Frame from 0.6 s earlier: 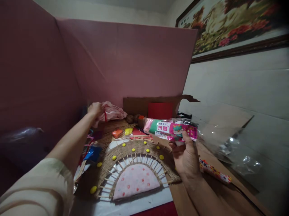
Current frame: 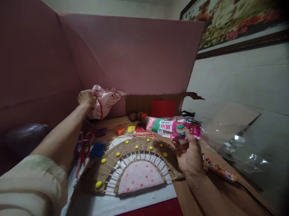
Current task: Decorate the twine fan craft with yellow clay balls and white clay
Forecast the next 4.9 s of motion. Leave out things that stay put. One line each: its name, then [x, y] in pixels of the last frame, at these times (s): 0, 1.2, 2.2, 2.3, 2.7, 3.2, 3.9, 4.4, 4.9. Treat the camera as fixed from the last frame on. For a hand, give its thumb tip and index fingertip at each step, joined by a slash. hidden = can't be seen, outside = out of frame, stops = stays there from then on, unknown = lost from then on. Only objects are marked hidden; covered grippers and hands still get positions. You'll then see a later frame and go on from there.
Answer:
twine fan craft with yellow balls: [138, 164] [138, 164] [138, 164] [138, 164] [138, 164] [138, 164] [139, 163] [139, 151] [139, 160]
bunch of colorful pipe cleaners: [84, 143] [84, 143] [86, 123] [85, 125] [85, 124] [80, 140] stops
crumpled pink cloth: [105, 100] [107, 102] [109, 112] stops
long plastic bag of colored clay: [174, 127] [176, 127] [182, 125] [182, 125] [182, 125] [179, 128] [177, 128] stops
left hand: [96, 95]/[92, 95] [99, 101]/[99, 102] [109, 129]/[104, 130] [109, 132]/[103, 132] [104, 133]/[101, 133] [110, 153]/[111, 153] [119, 169]/[123, 169] [118, 155]/[124, 157] [122, 169]/[124, 168]
right hand: [187, 130]/[185, 129] [189, 129]/[189, 129] [199, 128]/[195, 125] [198, 128]/[195, 125] [198, 128]/[195, 127] [193, 130]/[191, 127] [193, 129]/[188, 127] stops

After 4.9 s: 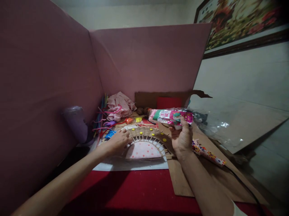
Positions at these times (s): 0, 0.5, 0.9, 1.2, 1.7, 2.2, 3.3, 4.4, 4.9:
twine fan craft with yellow balls: [142, 142] [140, 138] [138, 139] [139, 140] [137, 136] [137, 136] [138, 135] [143, 143] [142, 143]
left hand: [128, 145]/[130, 145] [124, 140]/[128, 140] [120, 140]/[121, 143] [114, 160]/[117, 156] [113, 149]/[118, 144] [114, 148]/[116, 147] [85, 153]/[86, 154] [127, 156]/[131, 153] [124, 156]/[127, 153]
right hand: [184, 117]/[182, 117] [183, 117]/[182, 117] [184, 117]/[182, 117] [181, 117]/[181, 117] [181, 117]/[180, 118] [180, 117]/[179, 118] [178, 118]/[178, 120] stops

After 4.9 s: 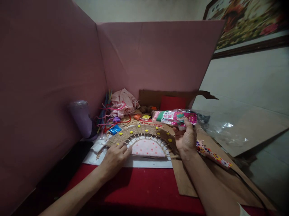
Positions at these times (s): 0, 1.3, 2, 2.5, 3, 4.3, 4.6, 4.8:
long plastic bag of colored clay: [175, 117] [163, 120] [117, 89] [109, 103] [108, 106] stops
small clear bag of white clay: [98, 146] [98, 146] [98, 146] [98, 146] hidden [125, 118] [125, 116] [125, 115]
left hand: [127, 153]/[131, 150] [159, 133]/[153, 134] [123, 103]/[110, 91] [114, 117]/[115, 115] unknown
right hand: [186, 118]/[185, 119] [177, 119]/[176, 118] [172, 124]/[166, 120] [175, 122]/[169, 119] [174, 122]/[169, 120] [168, 122]/[167, 121] [169, 121]/[169, 120] [166, 123]/[167, 120]

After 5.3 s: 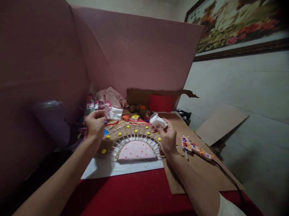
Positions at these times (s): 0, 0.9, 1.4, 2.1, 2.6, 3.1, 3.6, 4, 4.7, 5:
plump white clay packet: [158, 121] [113, 115] [112, 116] stops
small clear bag of white clay: [115, 113] [43, 120] [62, 120] [152, 138] [149, 135] [138, 142] [130, 147] stops
left hand: [107, 117]/[104, 112] [83, 122]/[77, 119] [113, 128]/[107, 120] [132, 141]/[132, 139] [133, 142]/[133, 141] [133, 142]/[133, 143] [132, 143]/[133, 144] [132, 146]/[133, 147] [132, 143]/[133, 145] [132, 142]/[133, 144]
right hand: [156, 123]/[159, 119] [113, 118]/[112, 118] [118, 129]/[119, 128] [134, 139]/[134, 145] [135, 142]/[133, 148] [134, 145]/[134, 148] [133, 145]/[134, 150] [134, 151]/[133, 152] [134, 146]/[132, 155] [135, 145]/[133, 156]

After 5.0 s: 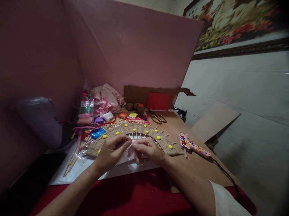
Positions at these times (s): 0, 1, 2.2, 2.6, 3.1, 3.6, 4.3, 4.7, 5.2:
small clear bag of white clay: [131, 151] [131, 150] [131, 150] [130, 150] [131, 150] [131, 150] [129, 149] [130, 150] [133, 136]
left hand: [131, 142]/[132, 144] [131, 143]/[132, 145] [131, 143]/[131, 144] [129, 140]/[130, 143] [131, 142]/[132, 144] [131, 143]/[131, 145] [135, 146]/[131, 144] [134, 146]/[132, 149] [135, 145]/[132, 151]
right hand: [134, 145]/[132, 156] [133, 146]/[130, 156] [133, 146]/[130, 156] [133, 146]/[132, 156] [132, 146]/[130, 155] [133, 145]/[130, 155] [133, 146]/[133, 151] [132, 151]/[133, 152] [134, 144]/[134, 147]

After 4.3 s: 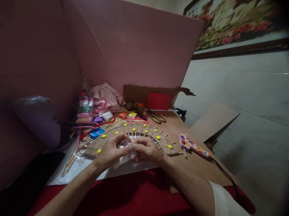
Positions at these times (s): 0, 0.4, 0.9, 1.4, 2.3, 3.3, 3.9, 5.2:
small clear bag of white clay: [128, 149] [129, 150] [133, 136] [132, 135] [126, 138] [126, 143] stops
left hand: [134, 146]/[131, 144] [133, 146]/[131, 148] [135, 145]/[132, 151] [131, 145]/[130, 151] [129, 145]/[126, 154] [126, 134]/[125, 136] [126, 134]/[126, 138] [126, 133]/[125, 138]
right hand: [132, 146]/[132, 151] [131, 151]/[132, 152] [134, 144]/[133, 147] [134, 146]/[132, 148] [133, 147]/[126, 137] [135, 143]/[131, 145] [136, 147]/[126, 134] [137, 149]/[125, 138]

